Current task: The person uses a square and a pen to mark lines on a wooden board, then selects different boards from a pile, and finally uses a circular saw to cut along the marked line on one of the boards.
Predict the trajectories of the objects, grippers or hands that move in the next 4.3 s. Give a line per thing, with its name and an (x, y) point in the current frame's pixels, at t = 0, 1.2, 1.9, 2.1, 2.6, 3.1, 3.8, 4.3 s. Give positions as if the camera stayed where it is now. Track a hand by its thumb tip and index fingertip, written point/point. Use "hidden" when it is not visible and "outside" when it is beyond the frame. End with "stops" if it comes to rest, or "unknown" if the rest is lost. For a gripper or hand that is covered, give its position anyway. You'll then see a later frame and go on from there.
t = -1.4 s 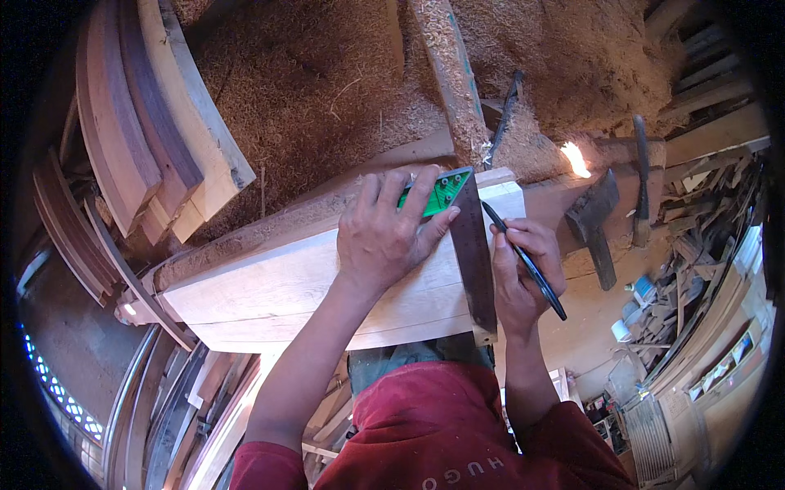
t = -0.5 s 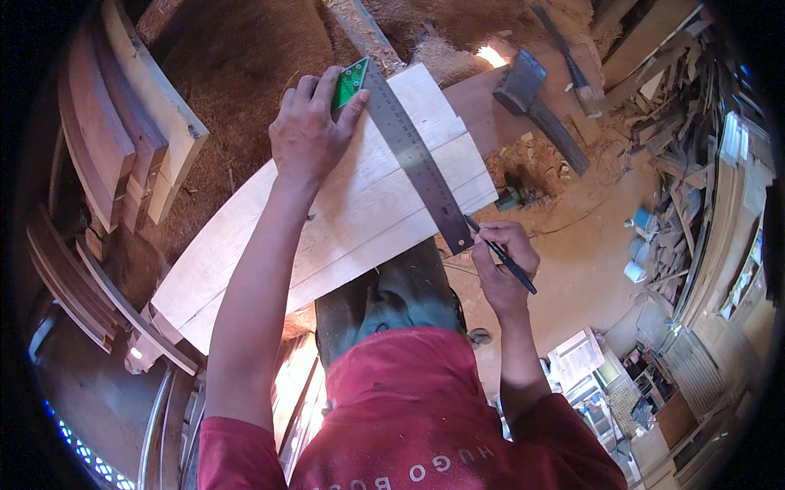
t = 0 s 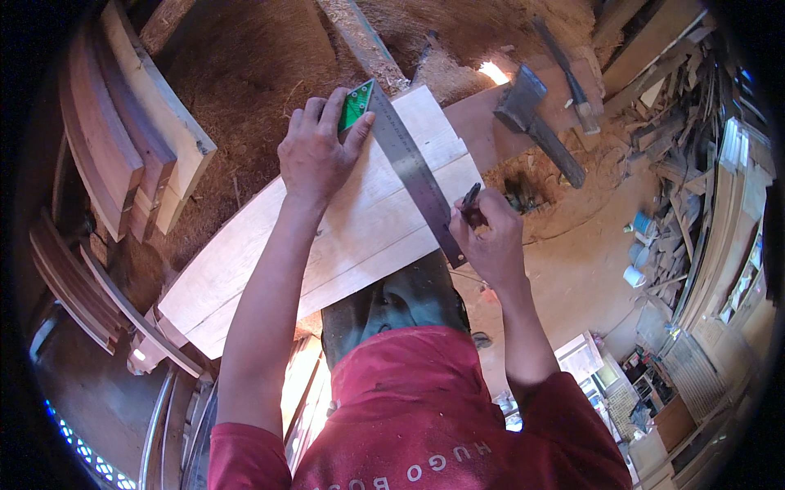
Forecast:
steel try square with green handle: (404, 153) (405, 156) (191, 335) (206, 325) (190, 301) (204, 310) (199, 311) (198, 312)
black pen: (469, 200) (519, 279) (227, 338) (218, 312) (185, 261) (183, 243) (175, 250) (175, 252)
left hand: (369, 118)/(343, 93) (369, 115)/(342, 90) (239, 372)/(218, 332) (250, 334)/(230, 318) (216, 281)/(193, 284) (198, 257)/(175, 259) (190, 254)/(176, 258) (189, 253)/(177, 260)
right hand: (456, 211)/(467, 210) (501, 264)/(506, 263) (237, 348)/(222, 326) (229, 313)/(222, 306) (189, 265)/(183, 258) (186, 252)/(186, 244) (180, 260)/(181, 255) (179, 262)/(181, 257)

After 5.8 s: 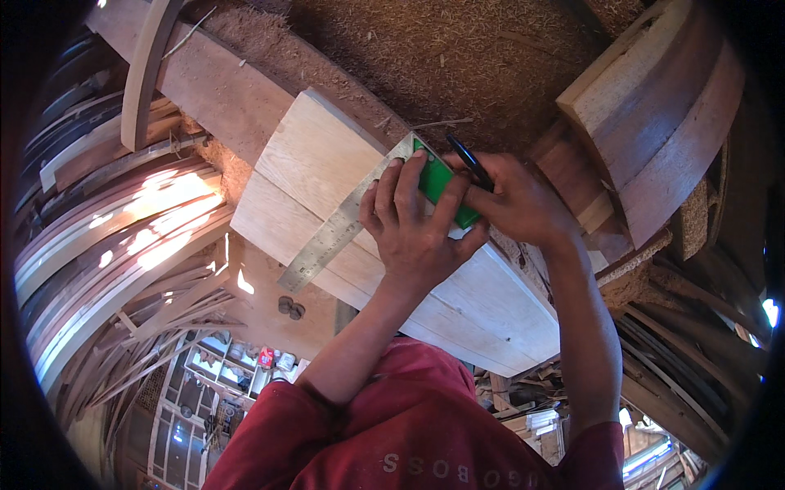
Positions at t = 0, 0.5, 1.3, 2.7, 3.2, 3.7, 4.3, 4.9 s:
steel try square with green handle: (351, 213) (353, 216) (381, 188) (351, 221) (379, 194) (376, 200) (376, 195) (412, 265)
black pen: (471, 164) (520, 156) (285, 257) (304, 232) (281, 255) (390, 139) (256, 273) (518, 274)
right hand: (461, 193)/(447, 167) (493, 176)/(474, 144) (277, 272)/(280, 261) (320, 228)/(302, 222) (276, 268)/(276, 259) (377, 146)/(372, 132) (258, 269)/(239, 261) (483, 293)/(494, 272)

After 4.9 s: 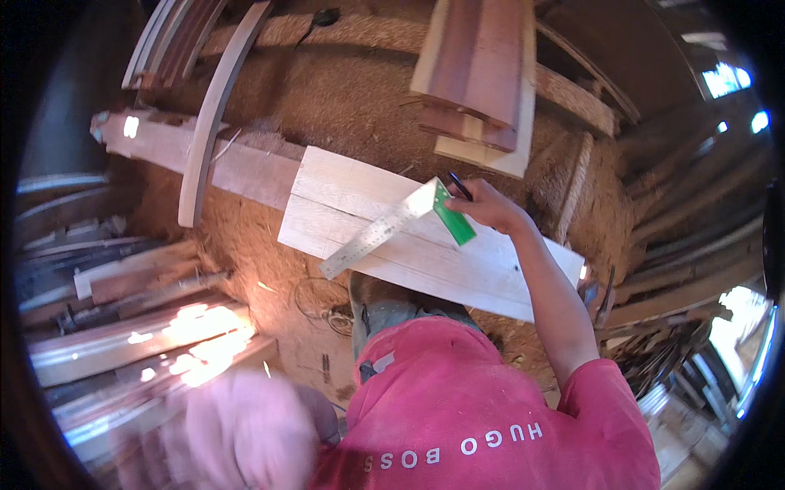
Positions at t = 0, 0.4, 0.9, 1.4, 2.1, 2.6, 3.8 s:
steel try square with green handle: (399, 218) (486, 311) (474, 356) (455, 355) (401, 397) (421, 383) (428, 393)
black pen: (460, 186) (538, 330) (494, 392) (455, 394) (398, 415) (416, 403) hidden
wide pale wooden board: (432, 243) (432, 243) (432, 243) (432, 243) (449, 239) (459, 242) (416, 38)
right hand: (446, 206)/(451, 201) (521, 330)/(519, 324) (490, 383)/(489, 380) (457, 383)/(456, 383) (402, 408)/(400, 406) (421, 396)/(419, 395) (430, 407)/(433, 404)

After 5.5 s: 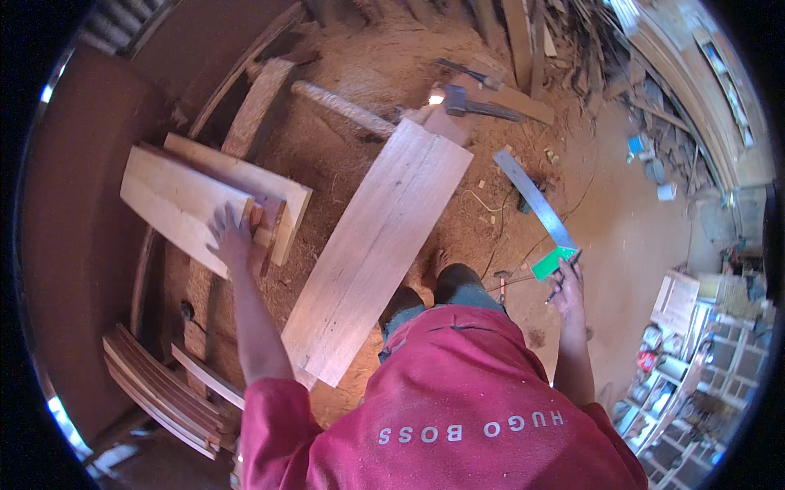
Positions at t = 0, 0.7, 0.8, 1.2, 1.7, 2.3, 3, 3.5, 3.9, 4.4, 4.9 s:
steel try square with green handle: (546, 214) (416, 181) (416, 179) (423, 172) (427, 169) (428, 169) (428, 168) (414, 162) stops
black pen: (564, 276) (445, 215) (445, 212) (456, 203) (461, 200) (460, 201) (479, 196) (433, 132) (398, 127) (423, 136) (408, 129)
left hand: (248, 217)/(226, 206) (440, 228)/(437, 188) (441, 222)/(438, 183) (443, 216)/(438, 177) (444, 216)/(435, 172) (448, 217)/(436, 173) (448, 218)/(437, 173) (447, 218)/(433, 177) (454, 219)/(434, 177) stops
right hand: (561, 260)/(564, 258) (433, 214)/(433, 211) (432, 211)/(432, 208) (441, 202)/(439, 199) (447, 198)/(445, 197) (447, 198)/(444, 197) (467, 190)/(464, 192) (431, 133)/(430, 132) (396, 130)/(396, 130) (417, 138)/(422, 138) (407, 133)/(409, 133)

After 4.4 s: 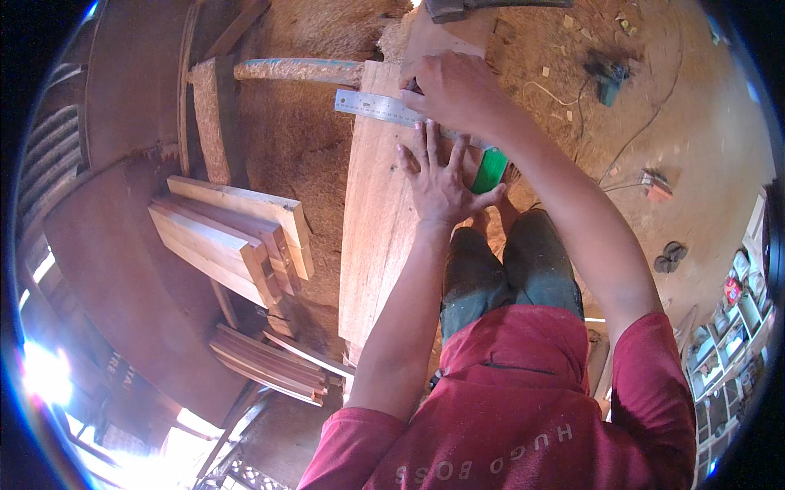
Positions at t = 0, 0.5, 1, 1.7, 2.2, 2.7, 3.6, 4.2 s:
steel try square with green handle: (417, 116) (418, 117) (437, 121) (421, 115) (430, 119) (438, 124) (446, 105) (445, 104)
black pen: (411, 85) (383, 80) (527, 127) (330, 74) (447, 97) (625, 164) (628, 165) (609, 130)
right hand: (400, 94)/(411, 85) (382, 91)/(389, 83) (517, 132)/(523, 125) (343, 83)/(357, 73) (438, 109)/(441, 99) (622, 169)/(619, 159) (624, 167)/(622, 159) (606, 133)/(603, 124)

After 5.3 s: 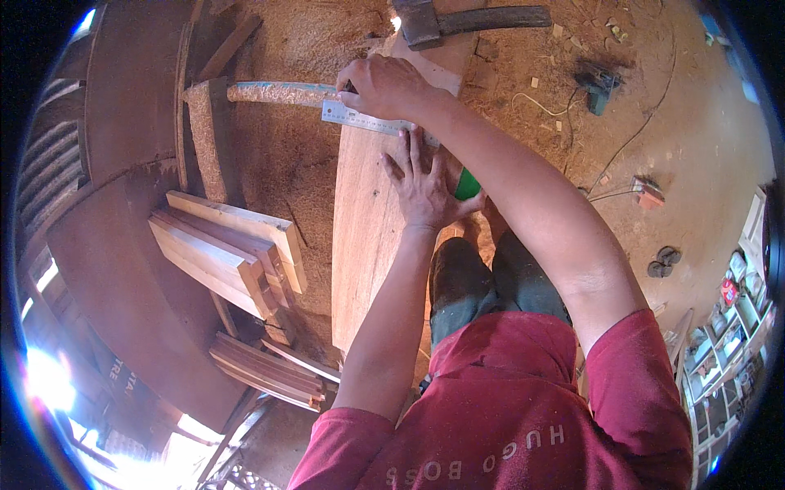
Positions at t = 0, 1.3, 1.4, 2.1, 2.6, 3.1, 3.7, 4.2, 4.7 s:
steel try square with green handle: (405, 127) (412, 127) (408, 125) (418, 123) (429, 281) (385, 346) (374, 324) (377, 331) (377, 332)
black pen: (347, 87) (335, 87) (305, 86) (585, 153) (587, 236) (374, 274) (351, 286) (350, 327) (349, 339)
left hand: (483, 195)/(443, 137) (482, 196)/(450, 138) (482, 196)/(451, 138) (485, 190)/(453, 135) (438, 323)/(418, 313) (409, 364)/(411, 358) (401, 331)/(415, 330) (395, 335)/(409, 328) (396, 334)/(408, 331)
right hand: (344, 98)/(348, 89) (341, 100)/(356, 86) (314, 96)/(328, 83) (577, 157)/(577, 147) (580, 227)/(584, 233) (367, 280)/(376, 272) (352, 293)/(357, 282) (351, 330)/(354, 323) (352, 343)/(354, 335)

